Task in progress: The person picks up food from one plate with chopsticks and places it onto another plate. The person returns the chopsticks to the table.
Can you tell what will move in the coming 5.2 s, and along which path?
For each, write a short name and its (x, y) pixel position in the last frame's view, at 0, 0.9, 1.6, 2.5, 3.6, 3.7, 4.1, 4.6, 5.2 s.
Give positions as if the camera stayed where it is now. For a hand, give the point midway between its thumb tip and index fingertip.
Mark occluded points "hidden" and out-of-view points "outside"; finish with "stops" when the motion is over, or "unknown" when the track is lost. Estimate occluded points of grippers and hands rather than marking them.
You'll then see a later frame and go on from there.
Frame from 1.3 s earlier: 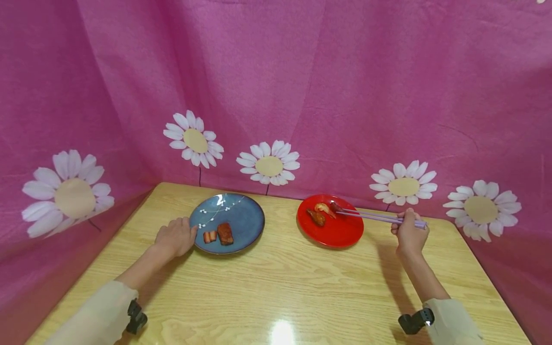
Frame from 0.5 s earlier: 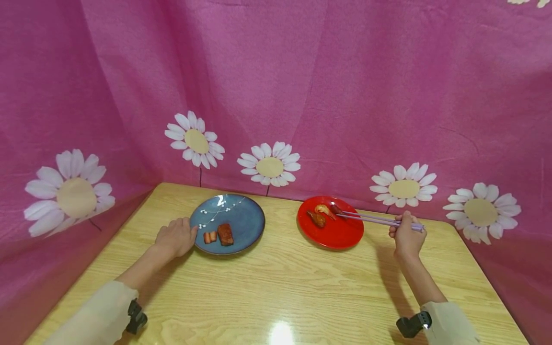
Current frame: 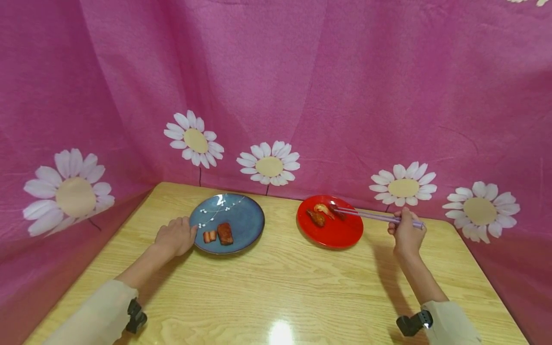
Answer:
pair of lilac chopsticks: (378, 217) (332, 216) (296, 220) (273, 223) (256, 223) stops
right hand: (398, 209) (352, 203) (318, 206) (294, 207) (279, 206) stops

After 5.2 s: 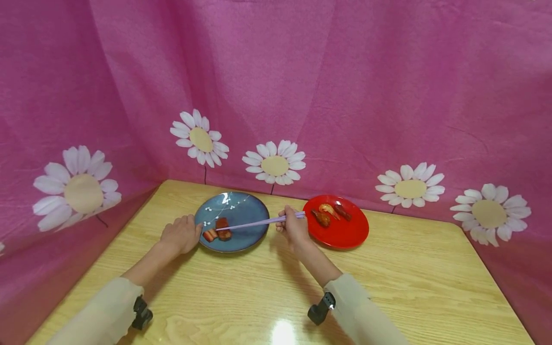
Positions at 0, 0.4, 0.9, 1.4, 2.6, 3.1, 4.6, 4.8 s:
pair of lilac chopsticks: (260, 222) (270, 220) (283, 216) (308, 210) (369, 219) (383, 226) (384, 236) (384, 236)
dark brown meat chunk: (223, 229) (232, 228) (242, 223) (262, 211) (322, 216) (333, 218) (337, 231) (336, 231)
right hand: (285, 208) (295, 208) (308, 204) (332, 201) (393, 213) (407, 221) (407, 229) (407, 228)

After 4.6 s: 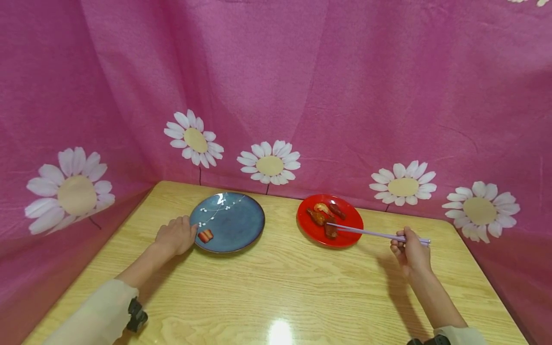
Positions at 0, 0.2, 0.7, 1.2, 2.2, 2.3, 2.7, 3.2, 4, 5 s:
pair of lilac chopsticks: (378, 234) (378, 234) (380, 231) (386, 231) (385, 229) (380, 229) (361, 226) (331, 218) (292, 216) (257, 218)
right hand: (400, 226) (400, 226) (401, 222) (406, 221) (404, 220) (400, 219) (379, 216) (349, 206) (309, 202) (274, 201)

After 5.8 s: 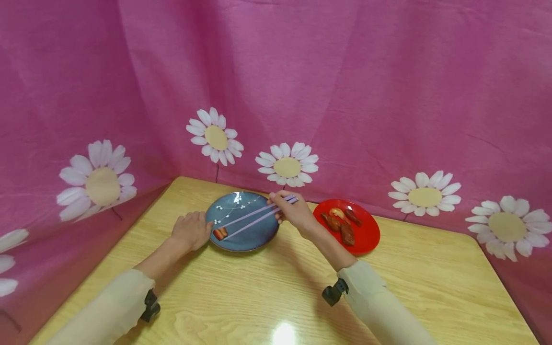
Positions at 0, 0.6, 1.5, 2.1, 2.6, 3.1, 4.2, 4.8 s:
pair of lilac chopsticks: (257, 216) (252, 212) (245, 202) (247, 203) (249, 204) (252, 206) (289, 203) (312, 201)
small striped pork belly piece: (221, 233) (220, 232) (220, 227) (220, 227) (222, 225) (224, 224) (251, 217) (271, 214)
right hand: (273, 199) (265, 193) (253, 183) (255, 185) (259, 187) (264, 187) (304, 184) (328, 184)

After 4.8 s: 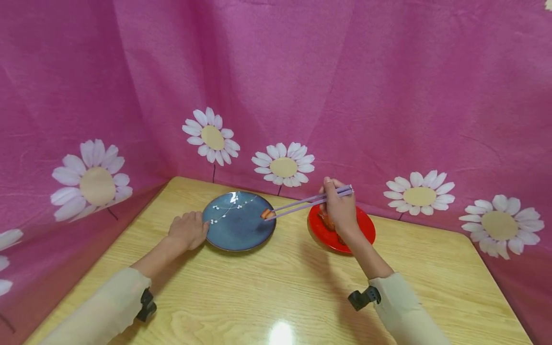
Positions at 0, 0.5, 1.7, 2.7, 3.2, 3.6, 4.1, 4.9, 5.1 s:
pair of lilac chopsticks: (309, 203) (334, 201) (380, 210) (400, 217) (402, 222) (403, 223) (404, 224) (392, 222) (381, 224)
small striped pork belly piece: (267, 215) (290, 211) (334, 216) (352, 224) (356, 229) stops
right hand: (324, 185) (349, 184) (394, 194) (412, 201) (413, 206) (414, 206) (416, 208) (406, 205) (394, 207)

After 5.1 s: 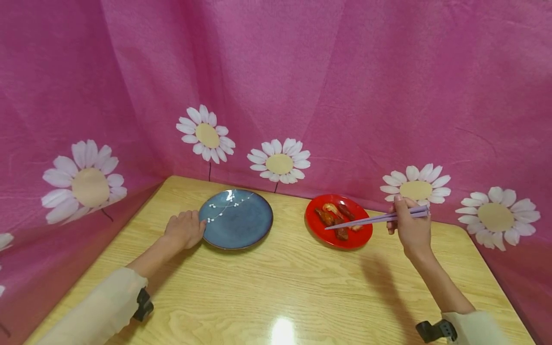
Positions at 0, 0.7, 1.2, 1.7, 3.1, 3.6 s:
pair of lilac chopsticks: (378, 219) (349, 238) (341, 242) (328, 259) (307, 281) (307, 283)
right hand: (390, 202) (357, 223) (347, 234) (326, 259) (312, 300) (312, 301)

